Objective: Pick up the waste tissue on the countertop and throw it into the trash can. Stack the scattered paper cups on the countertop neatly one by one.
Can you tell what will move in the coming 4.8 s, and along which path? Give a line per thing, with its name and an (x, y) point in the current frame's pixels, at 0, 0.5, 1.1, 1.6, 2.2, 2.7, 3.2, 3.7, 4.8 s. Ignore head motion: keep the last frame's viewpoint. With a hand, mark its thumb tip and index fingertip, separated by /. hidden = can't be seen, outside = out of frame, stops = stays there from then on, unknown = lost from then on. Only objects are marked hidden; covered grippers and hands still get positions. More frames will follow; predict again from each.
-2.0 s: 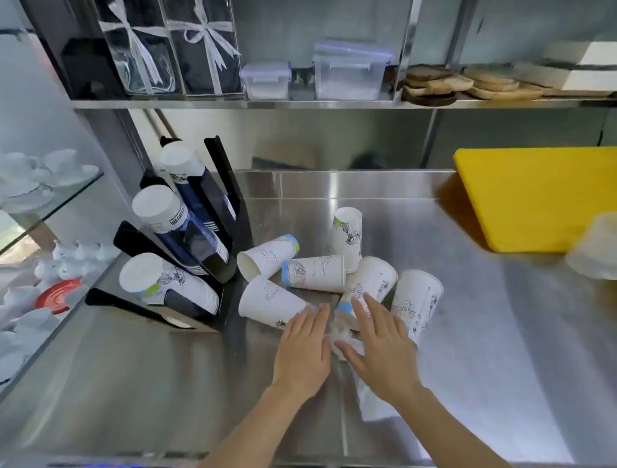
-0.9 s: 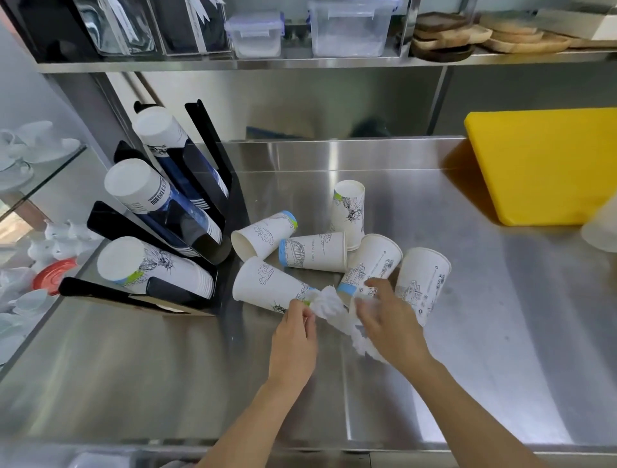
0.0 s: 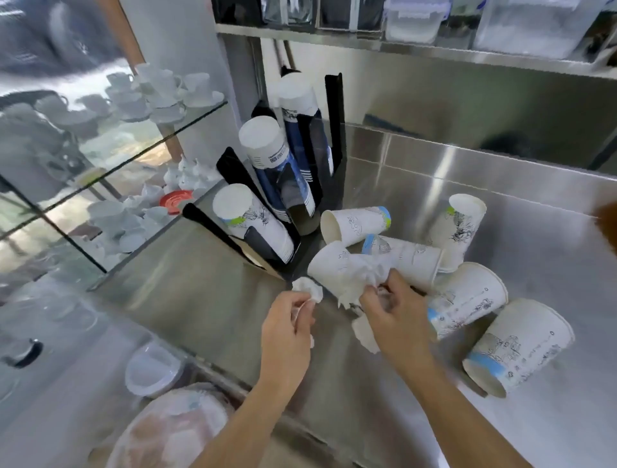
small crumpled white tissue: (307, 290) (98, 404) (132, 454) hidden hidden hidden hidden hidden hidden
large crumpled white tissue: (364, 294) (107, 389) (147, 437) (134, 454) (134, 454) hidden hidden hidden hidden
white printed paper cup: (335, 271) (335, 271) (335, 271) (335, 271) (335, 271) (335, 271) (335, 271) (349, 279) (363, 284)
left hand: (308, 301)/(315, 300) (112, 407)/(114, 409) (132, 464)/(135, 466) (130, 446)/(115, 439) (7, 328)/(21, 295) (141, 248)/(154, 202) (372, 274)/(367, 227) (351, 269)/(313, 275) (344, 253)/(331, 235)
right hand: (367, 289)/(374, 304) (134, 389)/(145, 391) (159, 428)/(164, 433) (141, 443)/(141, 404) (28, 332)/(37, 276) (155, 257)/(183, 185) (377, 278)/(411, 215) (355, 307)/(387, 259) (378, 317)/(387, 253)

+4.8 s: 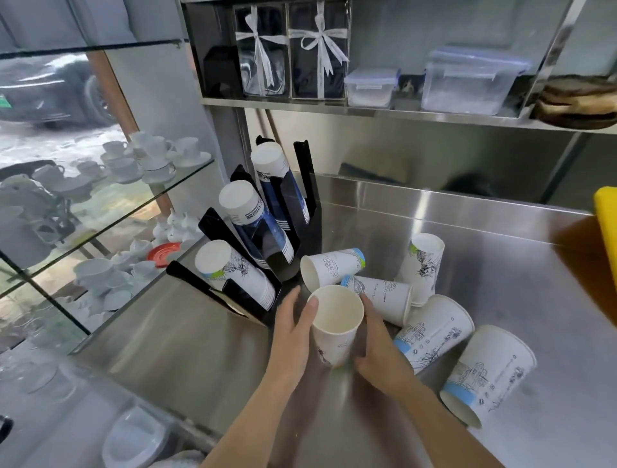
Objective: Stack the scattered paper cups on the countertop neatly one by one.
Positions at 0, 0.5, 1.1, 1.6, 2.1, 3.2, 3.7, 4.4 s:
white printed paper cup: (488, 374) (484, 375) (511, 335) (412, 229) (339, 304) (330, 306) hidden hidden
white printed paper cup: (433, 333) (433, 333) (433, 333) (433, 333) (433, 333) (441, 339) (434, 239) (336, 301)
left hand: (314, 297)/(303, 281) (496, 327)/(478, 301) (486, 282)/(502, 300) (399, 191)/(392, 164) (332, 295)/(323, 272) (422, 334)/(431, 346) (410, 217)/(411, 217) (328, 307)/(319, 283)
right hand: (354, 357)/(356, 293) (478, 339)/(526, 321) (484, 341)/(545, 298) (385, 266)/(445, 213) (334, 326)/(356, 274) (438, 330)/(467, 314) (434, 238)/(484, 194) (343, 316)/(341, 291)

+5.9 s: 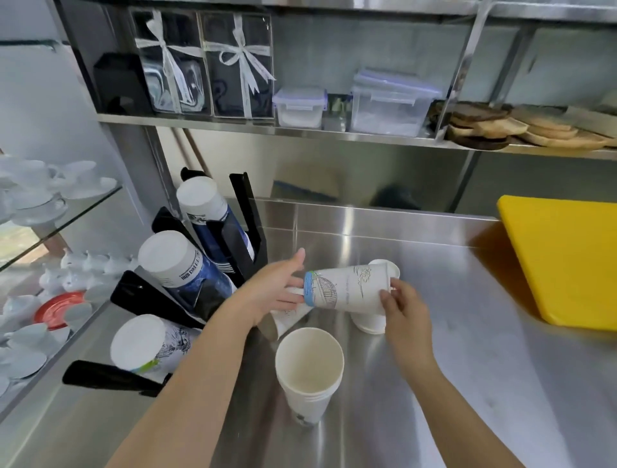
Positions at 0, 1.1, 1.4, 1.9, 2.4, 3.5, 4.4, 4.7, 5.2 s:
white printed paper cup: (309, 398) (309, 398) (309, 398) (309, 398) (309, 398) (309, 398) (315, 386) (328, 337) (363, 243)
white printed paper cup: (347, 289) (312, 357) (313, 363) (313, 363) (313, 363) (313, 363) hidden hidden hidden
white printed paper cup: (287, 317) (287, 317) (287, 317) (285, 304) (278, 304) (327, 298) (319, 315) hidden hidden
left hand: (307, 250)/(310, 266) (310, 347)/(304, 315) (288, 321)/(283, 309) (289, 308)/(281, 299) (286, 308)/(278, 299) (307, 251)/(305, 226) (301, 310)/(314, 302) (323, 310)/(325, 275) (393, 293)/(371, 249)
right hand: (385, 290)/(380, 277) (308, 392)/(304, 395) (317, 332)/(315, 337) (302, 292)/(322, 272) (303, 297)/(303, 293) (315, 338)/(349, 243) (316, 361)/(327, 298) (376, 271)/(368, 295) (407, 248)/(383, 260)

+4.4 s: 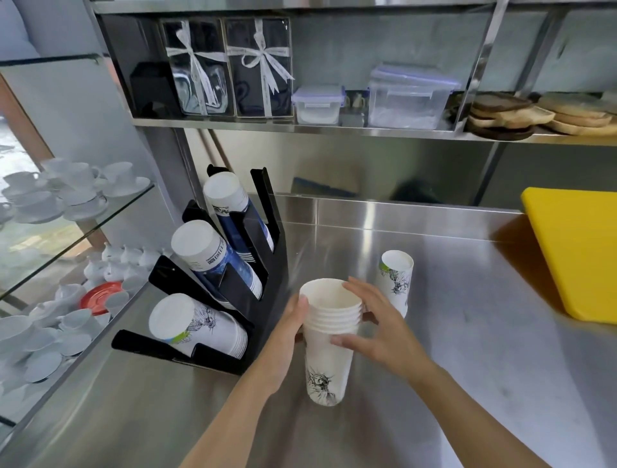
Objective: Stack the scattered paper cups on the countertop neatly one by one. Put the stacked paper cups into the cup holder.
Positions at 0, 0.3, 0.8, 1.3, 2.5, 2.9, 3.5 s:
white printed paper cup: (328, 365) (340, 320) (375, 234) (412, 204) (385, 270) (363, 192) (180, 173)
white printed paper cup: (393, 281) (393, 281) (393, 281) (393, 281) (386, 308) (366, 260) (216, 294)
left hand: (313, 292)/(327, 287) (334, 293)/(336, 262) (401, 279)/(381, 238) (427, 238)/(411, 207) (374, 261)/(384, 272) (362, 220)/(353, 207) (118, 199)/(191, 187)
right hand: (328, 340)/(338, 283) (385, 257)/(378, 282) (416, 237)/(392, 249) (435, 234)/(420, 229) (400, 277)/(379, 281) (381, 225)/(369, 224) (207, 275)/(226, 208)

